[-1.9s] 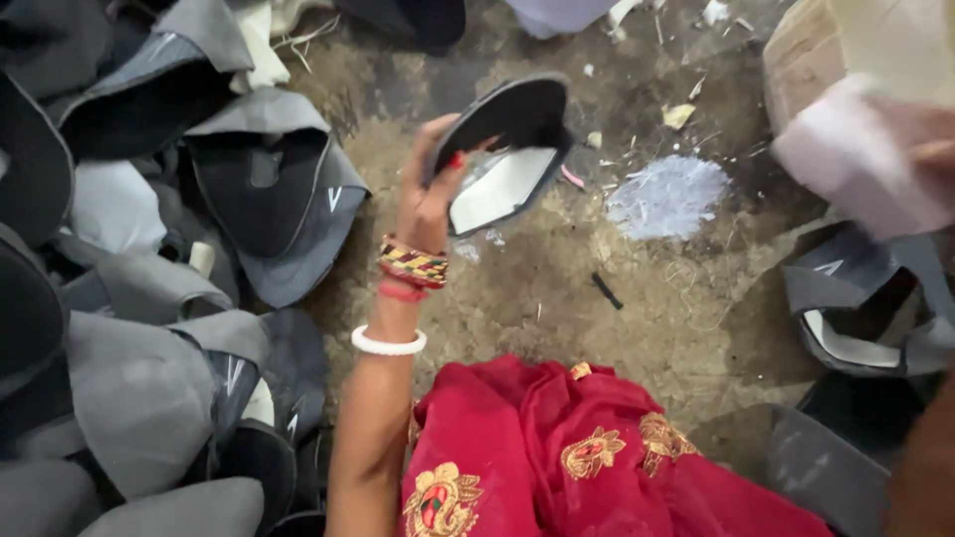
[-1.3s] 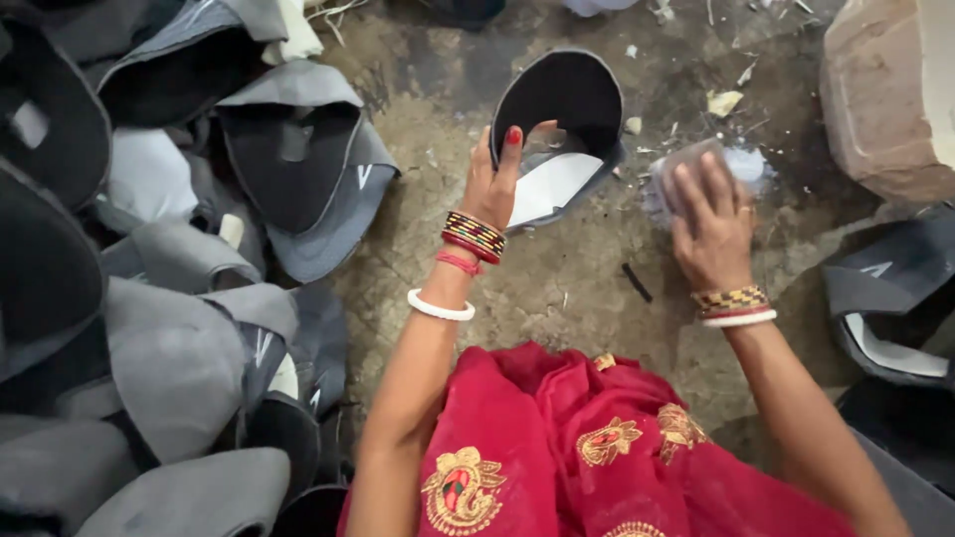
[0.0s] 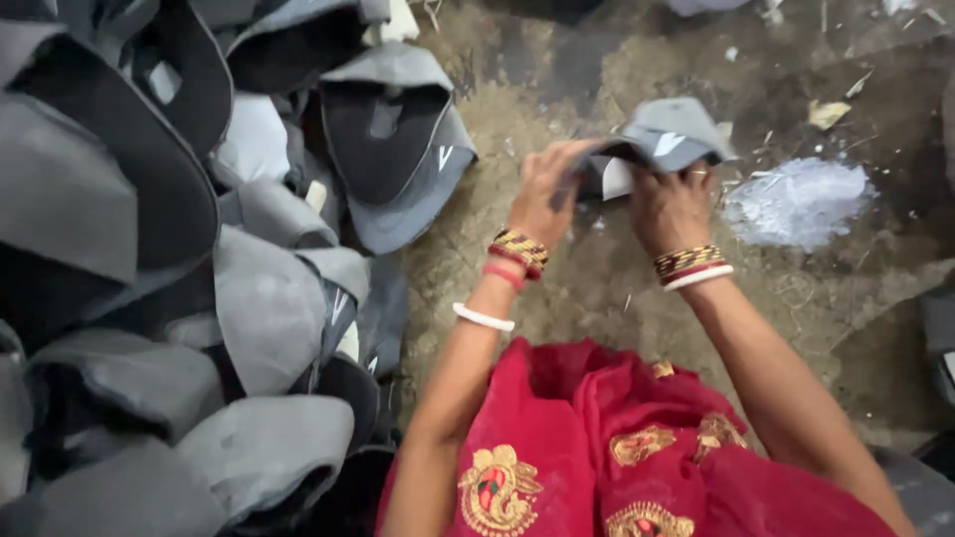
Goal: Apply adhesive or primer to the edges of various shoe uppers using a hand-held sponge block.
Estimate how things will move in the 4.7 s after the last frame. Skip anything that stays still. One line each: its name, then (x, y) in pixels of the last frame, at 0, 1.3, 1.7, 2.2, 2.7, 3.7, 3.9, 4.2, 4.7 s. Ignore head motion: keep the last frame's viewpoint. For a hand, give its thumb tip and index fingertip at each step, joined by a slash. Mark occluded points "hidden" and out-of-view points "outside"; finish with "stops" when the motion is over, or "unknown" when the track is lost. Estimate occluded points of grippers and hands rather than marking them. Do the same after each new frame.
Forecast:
brown and white sponge block: (627, 179) (625, 157) (616, 164) (605, 172) (620, 152) (638, 135) (645, 149) (623, 178) (588, 214)
gray shoe upper with black lining: (654, 146) (617, 143) (662, 159) (667, 96) (695, 77) (678, 86) (675, 92) (667, 115) (605, 173)
left hand: (577, 187)/(594, 150) (568, 187)/(547, 157) (601, 191)/(616, 137) (640, 92)/(658, 42) (674, 66)/(698, 17) (656, 88)/(675, 41) (654, 88)/(669, 43) (634, 131)/(652, 74) (576, 188)/(581, 132)
right hand: (635, 191)/(631, 164) (613, 210)/(601, 165) (606, 207)/(603, 180) (597, 214)/(580, 184) (605, 198)/(591, 164) (612, 166)/(605, 137) (618, 189)/(610, 156) (604, 233)/(579, 206) (580, 247)/(555, 216)

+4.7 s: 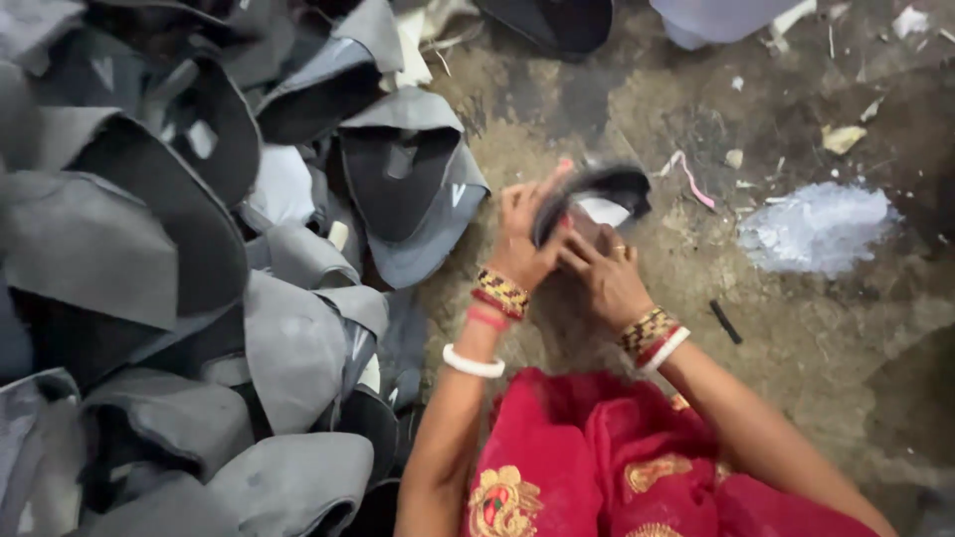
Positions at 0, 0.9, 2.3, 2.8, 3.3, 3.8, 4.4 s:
brown and white sponge block: (589, 236) (764, 38) (520, 162) (540, 173) (599, 97) (604, 112) (664, 117)
gray shoe upper with black lining: (594, 201) (538, 177) (511, 186) (521, 184) (532, 183) (530, 182) (551, 160)
left hand: (567, 217)/(568, 164) (471, 213)/(459, 207) (530, 236)/(529, 200) (521, 224)/(532, 198) (524, 220)/(529, 202) (524, 215)/(522, 209) (507, 180)/(507, 170)
right hand: (584, 269)/(557, 240) (820, 55)/(758, 11) (536, 199)/(509, 174) (556, 206)/(523, 176) (592, 158)/(579, 113) (611, 146)/(606, 97) (673, 147)/(691, 80)

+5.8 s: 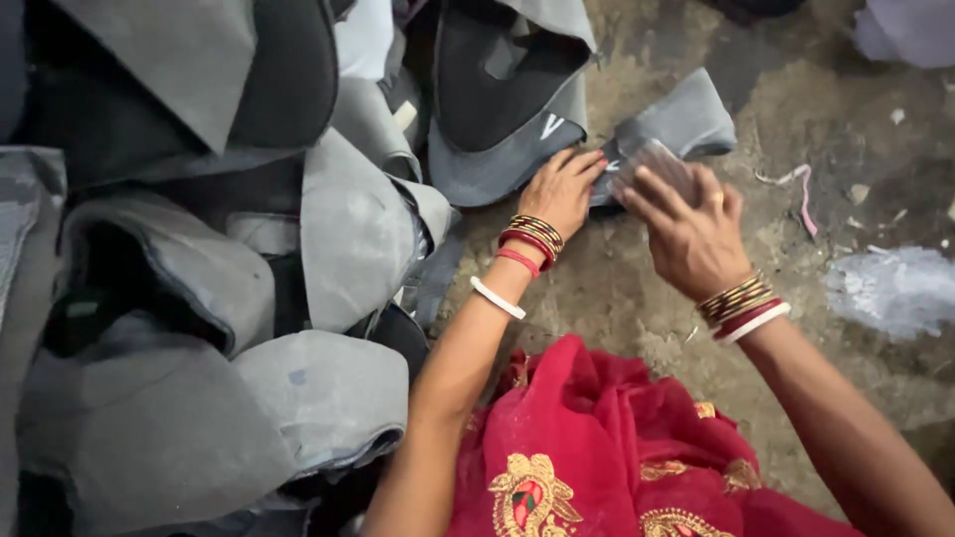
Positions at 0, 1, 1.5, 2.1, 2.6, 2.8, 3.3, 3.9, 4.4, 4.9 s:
brown and white sponge block: (660, 176) (923, 249) (947, 294) outside outside outside outside outside outside (741, 245)
gray shoe upper with black lining: (507, 87) (507, 87) (507, 87) (548, 64) (540, 61) (633, 10) (810, 315) (737, 191) (768, 192) (741, 201)
left hand: (587, 185)/(604, 160) (597, 185)/(597, 146) (909, 341)/(925, 284) (505, 56)/(480, 30) (495, 50)/(481, 28) (607, 66)/(614, 41) (672, 360)/(743, 174) (703, 146)/(731, 141) (738, 154)/(748, 166) (701, 179)/(698, 187)
right hand: (655, 220)/(626, 185) (818, 259)/(868, 220) (803, 295)/(840, 272) (790, 310)/(813, 286) (772, 303)/(787, 271) (794, 294)/(833, 259) (771, 260)/(830, 234) (751, 272)/(824, 228) (900, 318)/outside (682, 279)/(688, 241)

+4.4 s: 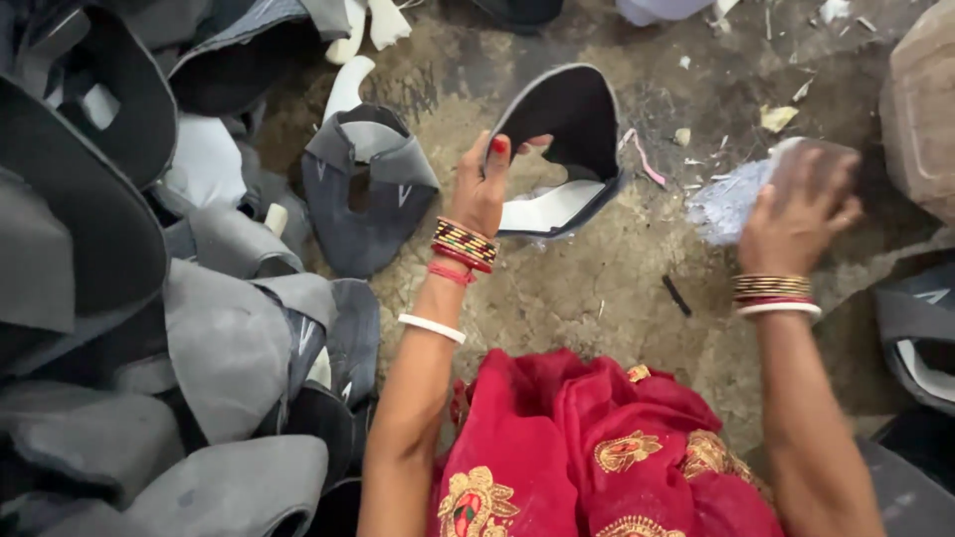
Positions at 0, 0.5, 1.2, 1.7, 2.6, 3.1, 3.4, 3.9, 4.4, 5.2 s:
brown and white sponge block: (812, 179) (548, 208) (521, 182) (503, 165) (526, 169) (537, 173) (544, 176) (552, 153) (556, 155) (534, 192)
gray shoe upper with black lining: (558, 152) (561, 165) (567, 194) (486, 158) (527, 141) (571, 160) (569, 111) (581, 93) (583, 88) (561, 116)
left hand: (507, 137)/(539, 137) (514, 163)/(528, 167) (532, 225)/(545, 177) (469, 200)/(460, 176) (485, 192)/(468, 164) (526, 197)/(528, 153) (538, 112)/(547, 69) (555, 73)/(564, 36) (565, 77)/(569, 38) (545, 113)/(549, 69)
right hand: (755, 194)/(803, 156) (550, 250)/(537, 217) (551, 220)/(542, 183) (513, 196)/(488, 161) (542, 232)/(515, 192) (539, 221)/(530, 191) (524, 217)/(509, 193) (536, 200)/(511, 168) (541, 196)/(524, 161) (527, 224)/(506, 199)

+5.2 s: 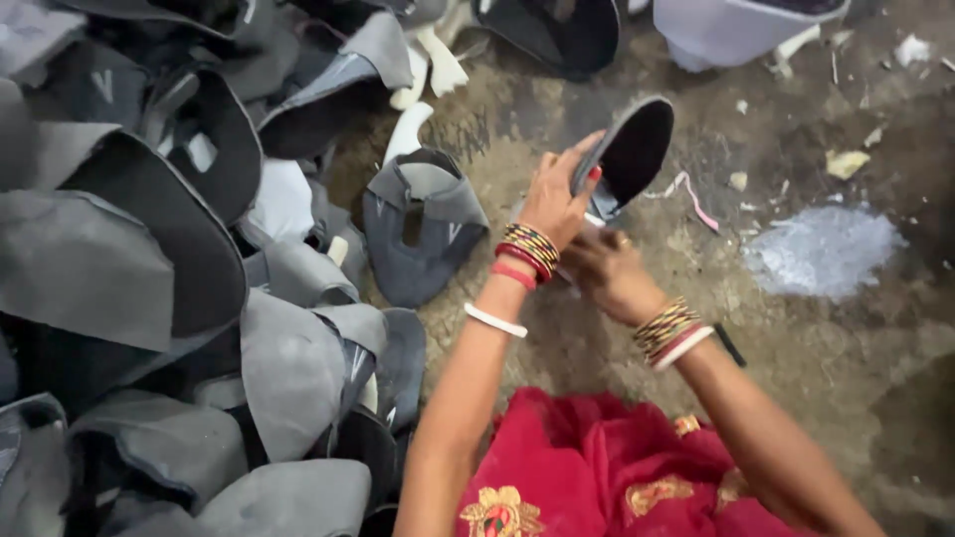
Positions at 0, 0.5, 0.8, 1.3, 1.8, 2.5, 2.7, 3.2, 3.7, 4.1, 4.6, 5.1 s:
brown and white sponge block: (585, 242) (649, 231) (711, 221) (585, 131) (556, 172) (571, 232) (591, 220) (567, 237) (607, 216) (635, 217) (719, 166) (558, 172)
gray shoe upper with black lining: (615, 167) (632, 168) (557, 165) (538, 234) (530, 226) (531, 212) (537, 215) (540, 222) (546, 228) (552, 225) (557, 184) (550, 215)
left hand: (599, 162)/(604, 121) (603, 197)/(619, 157) (520, 199)/(510, 182) (502, 261)/(490, 224) (553, 282)/(544, 239) (533, 258)/(538, 229) (533, 254)/(538, 230) (535, 254)/(540, 232) (542, 252)/(541, 248) (540, 254)/(539, 244) (541, 213)/(534, 210) (522, 213)/(521, 200)
right hand: (581, 266)/(560, 241) (585, 243)/(578, 215) (747, 227)/(730, 159) (632, 130)/(583, 113) (577, 176)/(557, 141) (585, 271)/(554, 240) (588, 255)/(565, 224) (578, 262)/(543, 237) (611, 249)/(580, 219) (630, 258)/(606, 222) (716, 195)/(729, 129) (563, 202)/(531, 184)

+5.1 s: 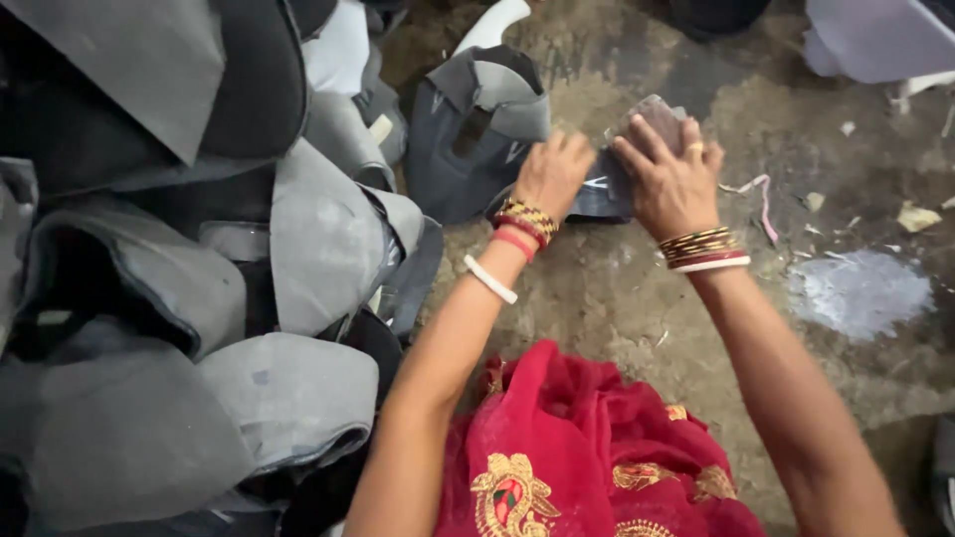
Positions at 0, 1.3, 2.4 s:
brown and white sponge block: (657, 134) (647, 111) hidden
left hand: (578, 165)/(582, 152) (572, 184)/(590, 169) (903, 216)/(926, 193)
right hand: (644, 168)/(622, 135) (645, 150)/(619, 121) (805, 282)/(857, 262)

